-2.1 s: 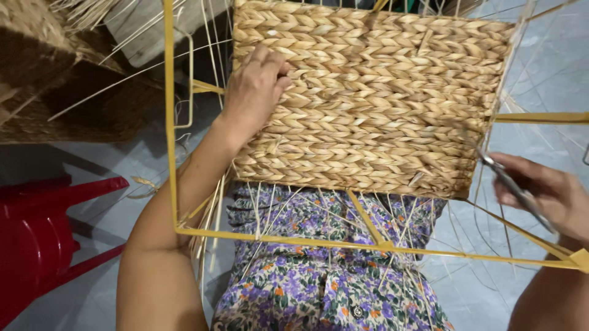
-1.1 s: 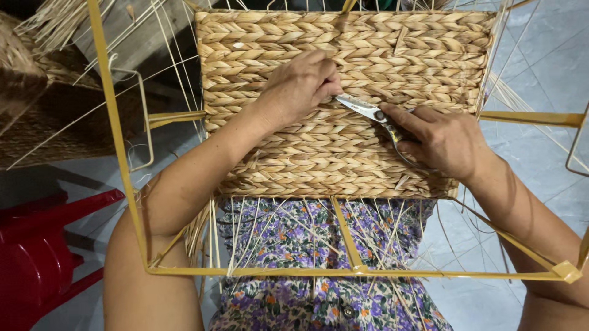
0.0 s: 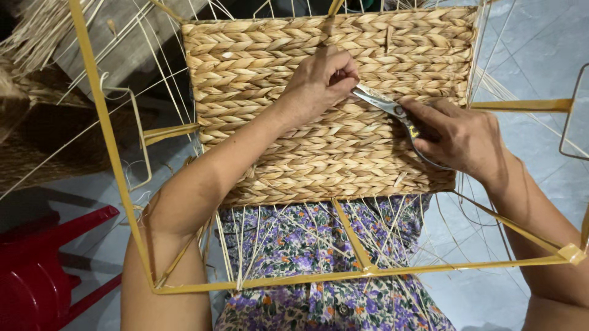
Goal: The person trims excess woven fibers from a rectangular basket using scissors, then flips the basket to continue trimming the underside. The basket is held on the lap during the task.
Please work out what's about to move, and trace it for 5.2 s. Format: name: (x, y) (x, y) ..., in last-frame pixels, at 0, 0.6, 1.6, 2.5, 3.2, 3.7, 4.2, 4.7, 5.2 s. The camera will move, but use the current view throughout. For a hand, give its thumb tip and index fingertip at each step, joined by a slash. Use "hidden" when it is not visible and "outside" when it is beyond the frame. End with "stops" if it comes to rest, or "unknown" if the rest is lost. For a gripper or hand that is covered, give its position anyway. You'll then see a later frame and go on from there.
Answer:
rectangular woven basket with yellow wire frame: (331, 109) (329, 110) (331, 110) (333, 109) (330, 114) (325, 121) (329, 119) stops
metal scissors: (399, 111) (419, 124) (393, 122) (340, 120) (550, 246) (453, 233) (416, 179) (408, 173) (421, 181)
left hand: (357, 82)/(349, 84) (324, 108)/(318, 95) (302, 117)/(302, 108) (282, 88)/(279, 91) (307, 147)/(304, 143) (364, 156)/(360, 141) (378, 136)/(368, 128) (388, 138)/(377, 132) (384, 106)/(374, 108)
right hand: (415, 142)/(406, 100) (435, 152)/(423, 108) (414, 150)/(398, 110) (366, 142)/(342, 110) (549, 287)/(537, 259) (444, 259)/(454, 220) (414, 211)/(426, 174) (408, 207)/(416, 165) (413, 208)/(428, 171)

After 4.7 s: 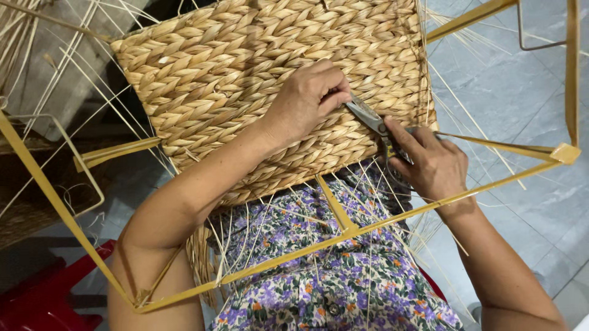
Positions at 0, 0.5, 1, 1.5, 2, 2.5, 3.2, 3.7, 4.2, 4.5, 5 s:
metal scissors: (383, 131) (396, 136) (398, 125) (396, 116) (391, 112) (396, 136) (367, 135) (424, 160) (408, 147) stops
left hand: (351, 99)/(339, 95) (340, 66)/(330, 71) (353, 75)/(346, 74) (345, 62)/(346, 64) (356, 54)/(348, 56) (337, 105)/(328, 104) (325, 99)/(316, 102) (314, 94)/(311, 91) (326, 115)/(319, 114) (339, 114)/(331, 114) (299, 108)/(294, 108)
right hand: (391, 165)/(388, 121) (395, 165)/(400, 124) (392, 157)/(406, 115) (399, 152)/(402, 107) (393, 147)/(397, 104) (399, 168)/(398, 125) (384, 165)/(370, 127) (418, 192)/(429, 152) (409, 176)/(417, 139) (407, 173)/(417, 136) (406, 172)/(413, 136)

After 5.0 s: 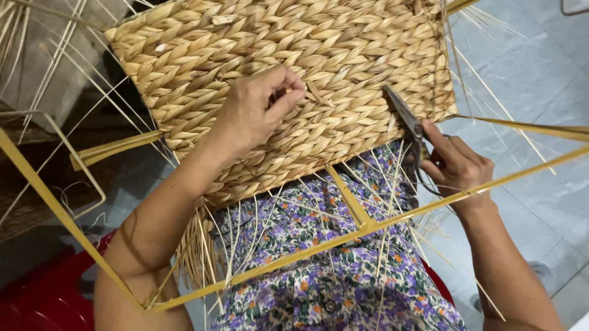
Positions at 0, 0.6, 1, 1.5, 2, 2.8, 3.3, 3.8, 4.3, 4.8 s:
rectangular woven basket with yellow wire frame: (300, 77) (300, 76) (298, 77) (298, 75) (297, 73) (294, 76) (283, 74) (299, 60) hidden (460, 112)
metal scissors: (418, 131) (398, 140) (380, 143) (370, 142) (395, 128) (378, 129) (417, 96) (431, 90) outside (454, 98)
left hand: (304, 97)/(299, 97) (331, 135)/(320, 133) (317, 132)/(312, 133) (318, 131)/(312, 134) (320, 107)/(314, 93) (285, 133)/(277, 137) (86, 195)/(102, 176) (56, 248)/outside unknown
right hand: (417, 161)/(426, 123) (415, 169)/(401, 130) (408, 165)/(379, 131) (397, 166)/(370, 130) (410, 154)/(398, 117) (402, 153)/(379, 115) (409, 122)/(420, 84) (416, 115)/(440, 74) outside (449, 131)/(504, 71)

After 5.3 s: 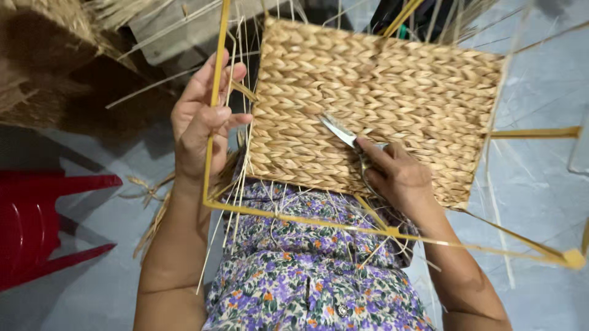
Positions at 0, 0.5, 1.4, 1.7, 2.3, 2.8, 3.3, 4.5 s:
rectangular woven basket with yellow wire frame: (374, 116) (371, 115) (368, 115) (356, 108) (358, 112) stops
metal scissors: (359, 145) (351, 148) (348, 163) (337, 171) (329, 171) (308, 172) (313, 178) (357, 170)
left hand: (222, 109)/(222, 52) (198, 100)/(206, 85) (270, 144)/(240, 112) (259, 152)/(249, 144) (275, 179)/(273, 169) (268, 174)/(264, 166) (264, 155)/(257, 152) (292, 158)/(287, 152)
right hand: (369, 174)/(363, 140) (362, 179)/(350, 144) (369, 188)/(354, 156) (361, 192)/(338, 163) (354, 192)/(326, 161) (332, 194)/(305, 165) (338, 197)/(310, 167) (378, 195)/(357, 163)

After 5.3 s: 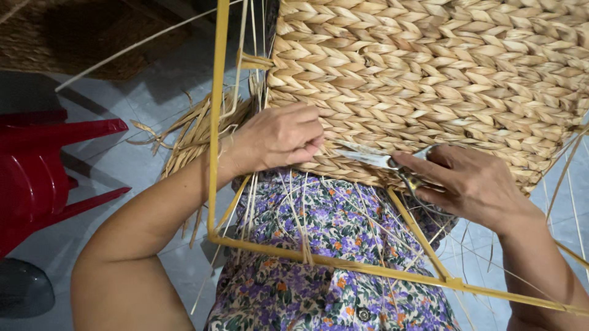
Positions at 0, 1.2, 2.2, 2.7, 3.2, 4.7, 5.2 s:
metal scissors: (394, 163) (367, 160) (381, 158) stops
left hand: (317, 150)/(310, 145) (310, 136)/(304, 132) (261, 102)/(253, 106) (262, 121)/(276, 115) (265, 120)/(276, 95) (268, 125)/(279, 98) (268, 124)/(280, 99)
right hand: (417, 190)/(397, 155) (393, 190)/(367, 151) (402, 188)/(381, 148) (398, 187)/(377, 150) (401, 194)/(377, 151) (404, 196)/(379, 153) (405, 191)/(379, 152)

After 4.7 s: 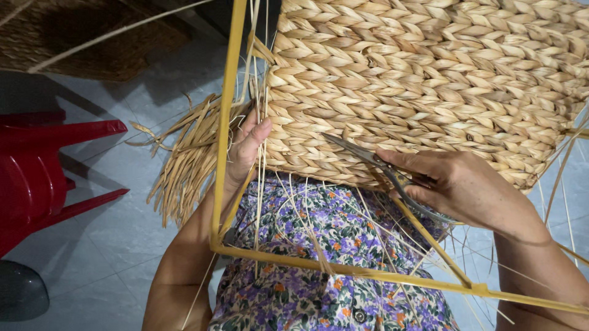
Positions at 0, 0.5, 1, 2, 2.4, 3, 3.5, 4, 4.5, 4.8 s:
rectangular woven basket with yellow wire frame: (420, 86) (422, 86) (421, 90) (420, 90) (423, 94) (430, 94) (435, 88) (408, 100) (406, 103) (398, 95)
metal scissors: (379, 159) (376, 156) (364, 166) (354, 163) (349, 160) (433, 123) (419, 121) outside (582, 166) (541, 146)
left hand: (268, 122)/(279, 96) (268, 121)/(280, 96) (275, 131)/(284, 101) (281, 135)/(287, 104) (293, 133)/(294, 109) (271, 129)/(257, 111) (335, 97)/(350, 74) (348, 132)/(379, 88) (395, 158)/(444, 119) (421, 180)/(474, 127)
right hand: (401, 193)/(377, 150) (403, 188)/(377, 150) (391, 194)/(366, 159) (377, 193)/(350, 154) (372, 191)/(348, 151) (439, 164)/(441, 117) (431, 157)/(436, 112) outside (548, 174)/(587, 162) (507, 161)/(553, 148)

